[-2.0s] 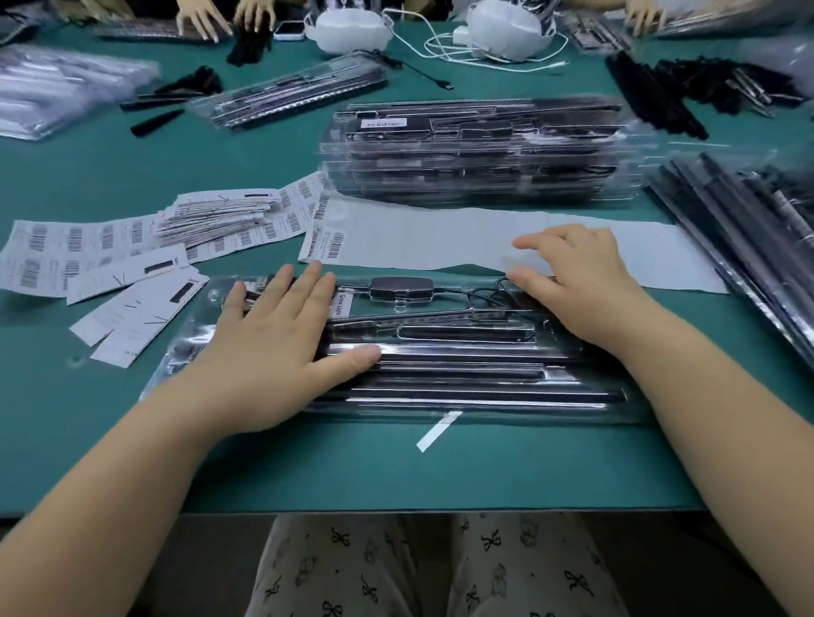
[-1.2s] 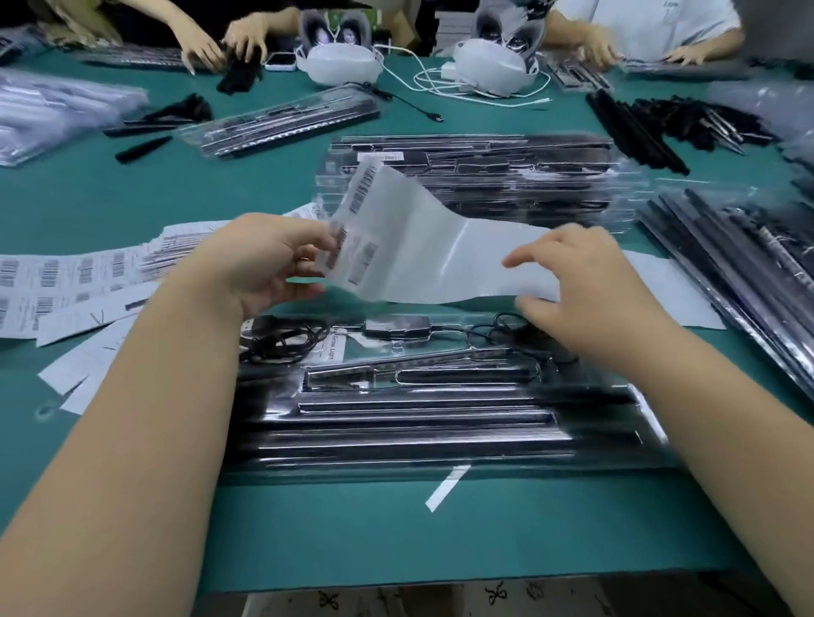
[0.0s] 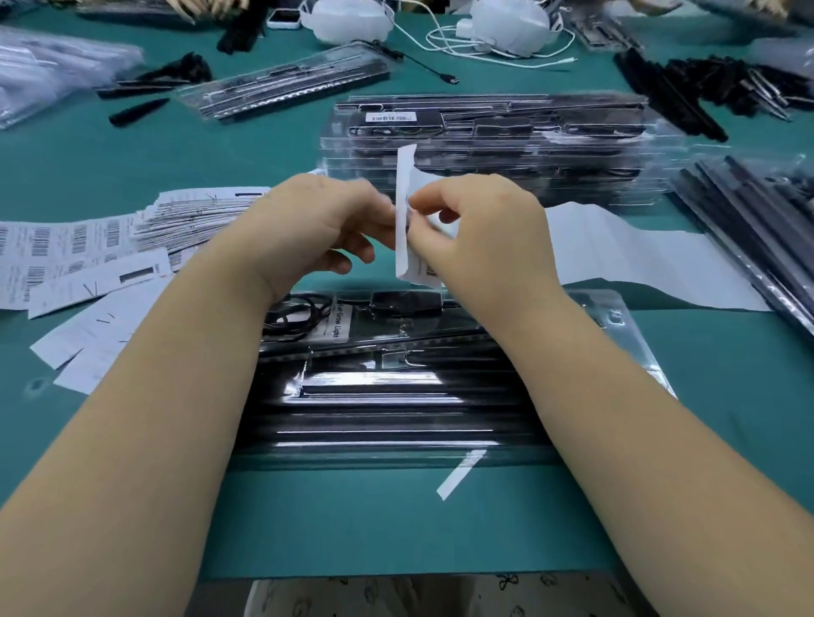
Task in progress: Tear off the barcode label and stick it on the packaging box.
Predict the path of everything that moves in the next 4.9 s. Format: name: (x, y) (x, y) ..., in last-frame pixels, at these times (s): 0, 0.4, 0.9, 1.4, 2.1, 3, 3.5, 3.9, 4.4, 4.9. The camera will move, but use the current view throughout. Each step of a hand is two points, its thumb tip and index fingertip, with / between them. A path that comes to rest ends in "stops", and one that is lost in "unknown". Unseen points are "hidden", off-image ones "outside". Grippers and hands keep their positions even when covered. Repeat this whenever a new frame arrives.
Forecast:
long white label backing strip: (572, 242) (564, 243) (523, 249) stops
small barcode label: (410, 229) (390, 230) (411, 202) (415, 213) (521, 270) (517, 295) (530, 302) (518, 304) (544, 310) (544, 310)
left hand: (396, 199)/(408, 232) (372, 214)/(376, 234) (326, 151)/(312, 163) (400, 206)/(405, 219) (485, 282)/(497, 262) (493, 330)/(512, 293) (529, 336)/(526, 309) (501, 328)/(509, 313) (537, 393)/(552, 300) (554, 399)/(549, 298)
right hand: (414, 204)/(407, 205) (401, 222)/(403, 227) (434, 185)/(435, 214) (450, 174)/(459, 178) (531, 259)/(542, 274) (522, 272)/(535, 289) (533, 275)/(543, 249) (517, 304)/(512, 290) (542, 293)/(523, 286) (526, 287)/(522, 287)

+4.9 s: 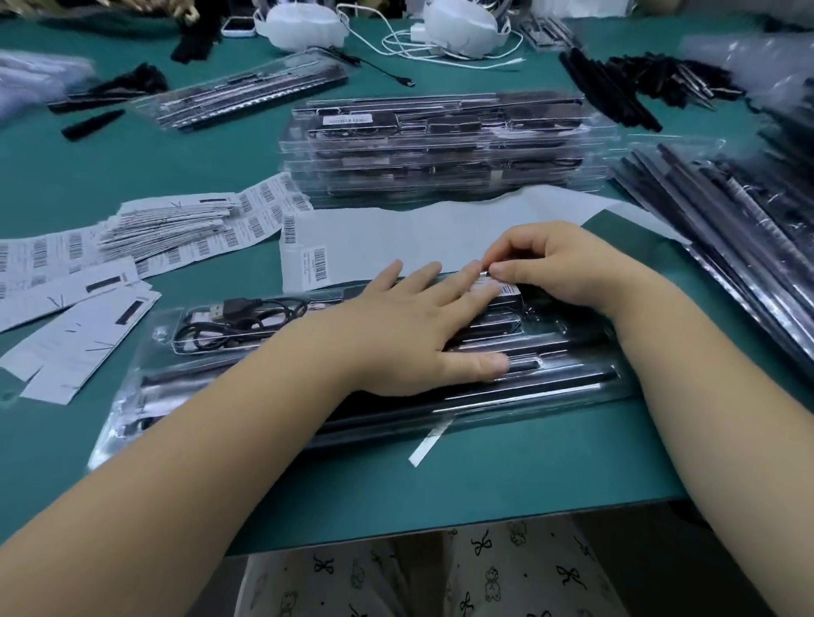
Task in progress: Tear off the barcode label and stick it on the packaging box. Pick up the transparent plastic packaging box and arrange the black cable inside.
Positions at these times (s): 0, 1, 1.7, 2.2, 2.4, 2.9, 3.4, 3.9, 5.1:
clear plastic package with black rods and card: (379, 360) (380, 355) (374, 93) (431, 77) (453, 89) (467, 102) (455, 108) (455, 103) (447, 103)
small barcode label: (499, 288) (493, 277) outside (299, 59) (338, 92) (371, 96) (361, 108) (364, 103) (363, 102)
left hand: (508, 364)/(504, 278) (424, 285)/(385, 271) (309, 76)/(334, 101) (372, 89)/(392, 106) (279, 95)/(286, 105) (292, 114)/(268, 106) (278, 133)/(273, 131) (279, 164)/(285, 136) (663, 264)/(667, 254)
right hand: (484, 270)/(479, 270) (584, 167)/(547, 185) (610, 148)/(529, 159) (622, 126)/(606, 137) (644, 93)/(635, 99) (638, 77)/(623, 103) (605, 113)/(631, 107) (605, 116)/(629, 99) (803, 219)/(811, 186)

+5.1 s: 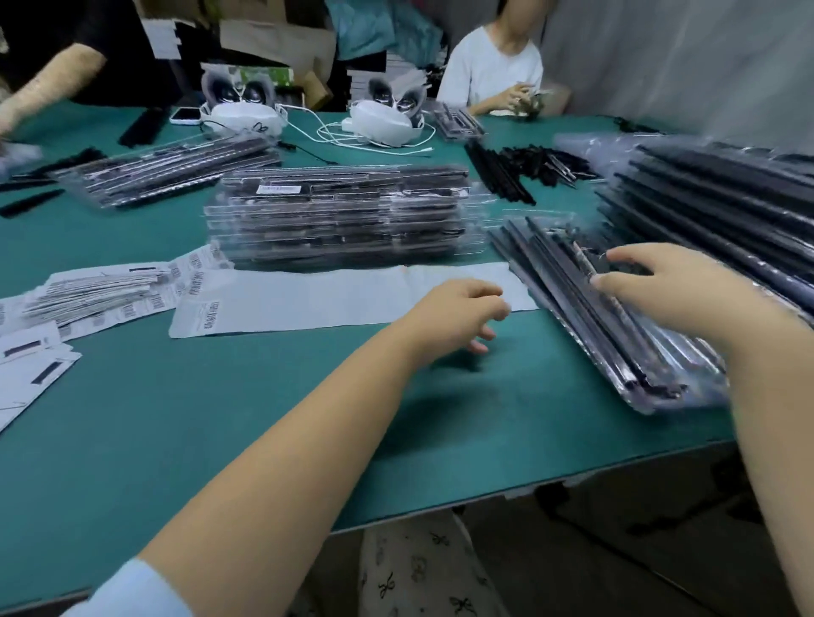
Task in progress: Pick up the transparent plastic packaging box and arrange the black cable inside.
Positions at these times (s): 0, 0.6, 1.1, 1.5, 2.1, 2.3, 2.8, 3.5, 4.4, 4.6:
clear plastic package with black rods: (610, 312) (562, 295) (402, 297) (377, 276) (364, 295) stops
black coiled USB cable: hidden (619, 488) (367, 525) (111, 479) (125, 383) (116, 394) (141, 388) (196, 321) (257, 268) (283, 256)
left hand: (504, 310)/(507, 303) (548, 305)/(547, 313) (348, 278)/(362, 298) (121, 256)/(212, 310) (193, 305)/(190, 313) (181, 347)/(154, 342) (170, 368)/(193, 388) (224, 338)/(263, 307) (181, 243)/(193, 272) (161, 234)/(182, 235)
right hand: (589, 274)/(601, 251) (619, 304)/(624, 292) (456, 270)/(430, 278) (347, 296)/(347, 309) (321, 332)/(296, 357) (308, 279)/(297, 288) (263, 324)/(262, 313) (273, 324)/(242, 305) (292, 258)/(281, 279) (311, 259)/(298, 282)

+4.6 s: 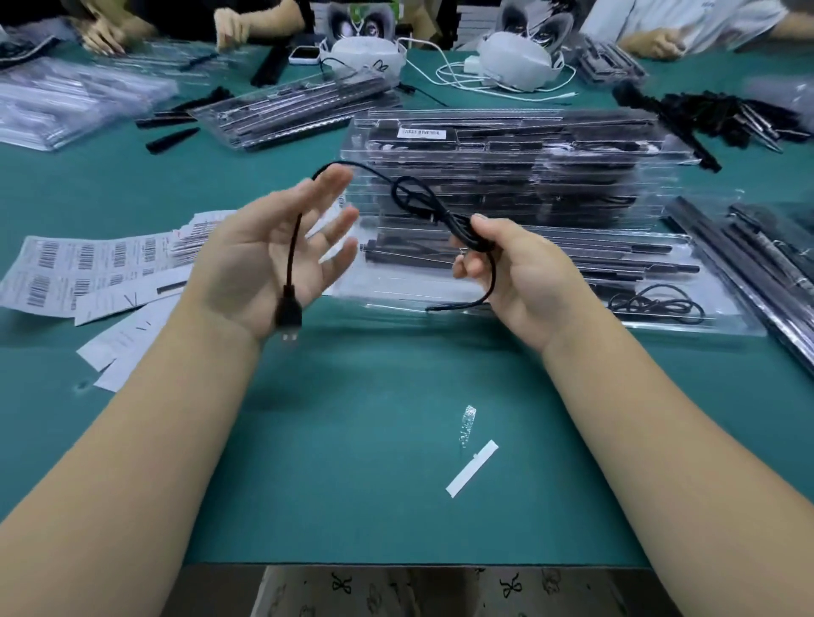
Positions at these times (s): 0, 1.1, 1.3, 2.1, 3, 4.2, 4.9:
black coiled USB cable: (439, 214) (473, 241) (474, 233) (387, 216) (417, 262) (341, 235) (323, 218)
left hand: (322, 176)/(340, 180) (464, 247)/(466, 214) (462, 244)/(471, 193) (345, 176)/(374, 185) (433, 171)/(423, 221) (375, 206)/(354, 211) (332, 217)/(327, 222)
right hand: (465, 221)/(448, 246) (476, 201)/(458, 239) (456, 211)/(458, 247) (427, 285)/(437, 272) (437, 252)/(437, 237) (441, 301)/(427, 267) (440, 280)/(427, 269)

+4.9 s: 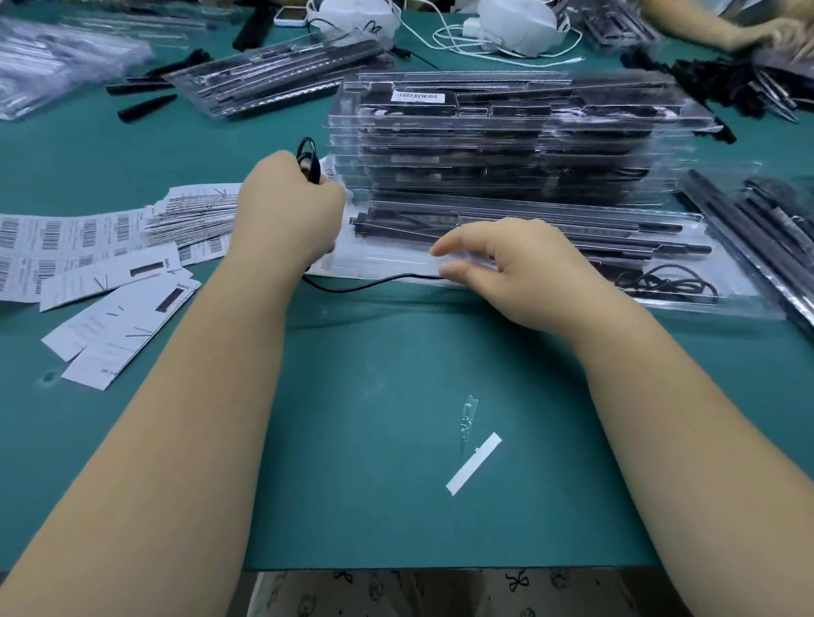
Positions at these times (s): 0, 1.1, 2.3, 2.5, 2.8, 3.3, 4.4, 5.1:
black coiled USB cable: (309, 191) (322, 250) (314, 213) (330, 195) (340, 198) (385, 212) (431, 246) (447, 286)
left hand: (320, 190)/(314, 196) (342, 225)/(340, 230) (330, 206)/(330, 211) (368, 122)/(366, 157) (300, 89)/(331, 120) (423, 130)/(407, 160) (478, 297)/(418, 263) (457, 283)/(417, 292)
right hand: (438, 259)/(425, 247) (475, 226)/(461, 242) (336, 269)/(349, 254) (376, 252)/(354, 242) (381, 306)/(367, 282) (457, 245)/(466, 250) (443, 293)/(439, 282) (486, 302)/(463, 262)

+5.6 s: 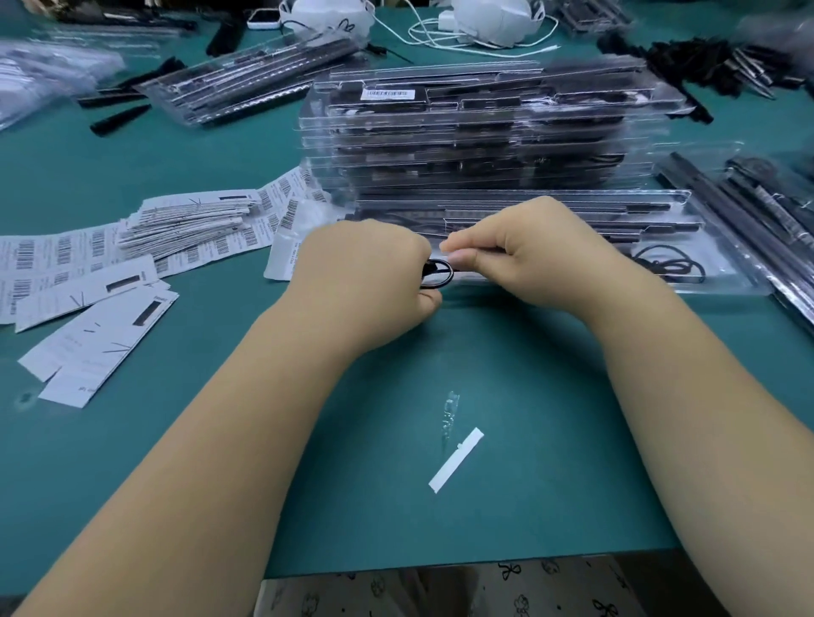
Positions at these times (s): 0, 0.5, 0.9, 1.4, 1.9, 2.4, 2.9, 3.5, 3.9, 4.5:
black coiled USB cable: (430, 272) (436, 253) (427, 268) (420, 260) (443, 264) (428, 274) (400, 272) (405, 267) (425, 263) (387, 262)
left hand: (435, 265)/(398, 271) (402, 249)/(429, 231) (470, 340)/(431, 250) (419, 258)/(407, 223) (442, 258)/(432, 245) (417, 273)/(438, 236) (374, 289)/(365, 281) (402, 286)/(383, 251) (429, 299)/(415, 241) (326, 300)/(350, 276)
right hand: (446, 253)/(441, 252) (467, 214)/(462, 226) (461, 225)/(453, 230) (459, 225)/(453, 231) (463, 223)/(454, 226) (459, 226)/(450, 229) (454, 233)/(444, 236) (454, 237)/(444, 239) (428, 277)/(425, 235) (424, 250)/(421, 229)

